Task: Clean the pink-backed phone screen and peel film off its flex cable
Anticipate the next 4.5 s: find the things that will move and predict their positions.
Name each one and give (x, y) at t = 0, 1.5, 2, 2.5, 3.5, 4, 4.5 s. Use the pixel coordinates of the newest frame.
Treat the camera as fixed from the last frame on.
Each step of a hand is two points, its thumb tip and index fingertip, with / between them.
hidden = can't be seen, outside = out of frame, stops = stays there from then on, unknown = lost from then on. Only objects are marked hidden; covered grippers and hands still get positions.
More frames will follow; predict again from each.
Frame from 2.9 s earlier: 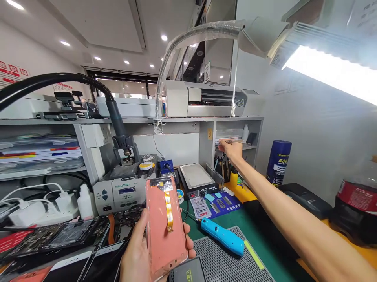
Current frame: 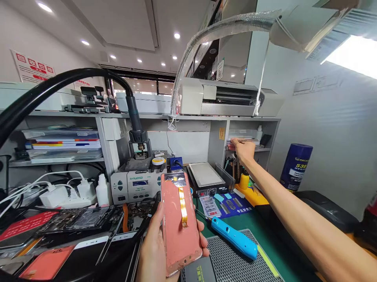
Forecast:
pink-backed phone screen: (180, 222) (174, 219) (175, 219) (166, 215) (168, 218) stops
metal tweezers: hidden hidden hidden hidden (242, 241) (246, 220) (234, 218)
left hand: (170, 204)/(197, 214) (158, 205)/(194, 212) (157, 205)/(192, 210) (152, 199)/(180, 197) (155, 202)/(184, 202) (158, 203)/(184, 203) (158, 203)/(185, 203)

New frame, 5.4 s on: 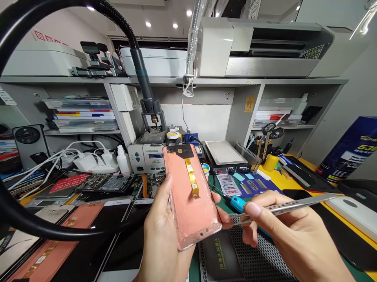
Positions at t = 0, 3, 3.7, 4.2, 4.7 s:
pink-backed phone screen: (190, 195) (193, 198) (193, 198) (212, 205) (240, 224)
metal tweezers: (283, 208) hidden hidden (289, 204) (296, 199)
left hand: (174, 178)/(211, 186) (175, 176)/(209, 185) (176, 176)/(211, 184) (182, 184)/(244, 207) (212, 196)/(269, 234)

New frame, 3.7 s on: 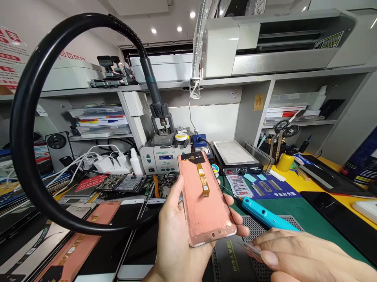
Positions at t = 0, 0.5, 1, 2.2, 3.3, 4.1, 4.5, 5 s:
pink-backed phone screen: (204, 198) (224, 205) (253, 225) (246, 231) (247, 235) stops
metal tweezers: hidden (307, 206) (314, 202) (356, 190) (331, 184) (342, 186) (345, 187) (357, 190)
left hand: (187, 177)/(222, 185) (193, 184)/(256, 208) (222, 196)/(285, 237) (221, 186)/(281, 228) (212, 194)/(289, 244) (214, 193)/(287, 247) (213, 189)/(289, 243) (214, 191)/(291, 244)

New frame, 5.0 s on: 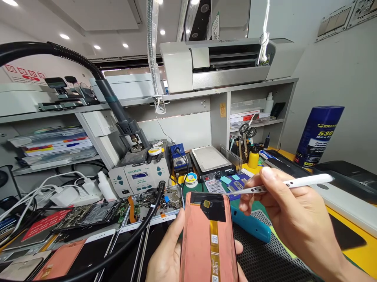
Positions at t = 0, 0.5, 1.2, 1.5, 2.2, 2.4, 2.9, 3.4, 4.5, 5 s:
metal tweezers: (277, 186) (278, 187) (273, 186) (275, 185) (273, 186) (273, 186) (273, 186) (272, 187) (266, 193) (270, 189)
right hand: (260, 171)/(250, 187) (260, 172)/(250, 189) (256, 170)/(247, 189) (259, 169)/(250, 187) (258, 171)/(249, 190) (259, 172)/(251, 191) (256, 170)/(248, 190) (256, 170)/(250, 191) (253, 179)/(246, 202) (251, 175)/(247, 197)

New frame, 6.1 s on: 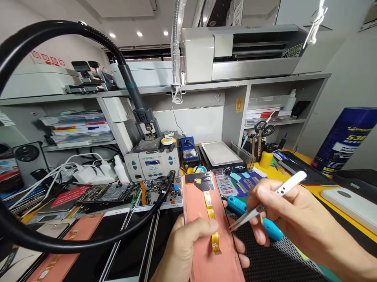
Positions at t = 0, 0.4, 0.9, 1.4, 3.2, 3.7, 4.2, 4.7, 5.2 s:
metal tweezers: (269, 201) (258, 218) (255, 201) (263, 200) (266, 195) (268, 196) (267, 196) (264, 194) (264, 194)
left hand: (212, 216)/(232, 219) (209, 218)/(236, 222) (215, 218)/(237, 231) (224, 214)/(227, 212) (230, 220)/(230, 225) (222, 208)/(229, 227) unknown
right hand: (255, 195)/(252, 212) (234, 231)/(227, 233) (238, 203)/(236, 217) (237, 206)/(234, 221) (244, 197)/(238, 201) (243, 197)/(238, 203) stops

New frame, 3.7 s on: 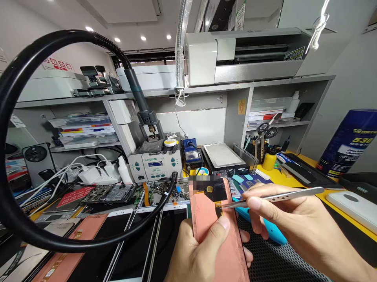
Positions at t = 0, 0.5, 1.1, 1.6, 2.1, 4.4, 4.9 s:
metal tweezers: (272, 198) (271, 199) (269, 196) (269, 196) (269, 197) (271, 198) (264, 198)
right hand: (247, 199)/(242, 205) (246, 202)/(240, 207) (245, 199)/(243, 209) (247, 199)/(242, 207) (246, 198)/(243, 207) (249, 197)/(246, 206) (244, 203)/(239, 212)

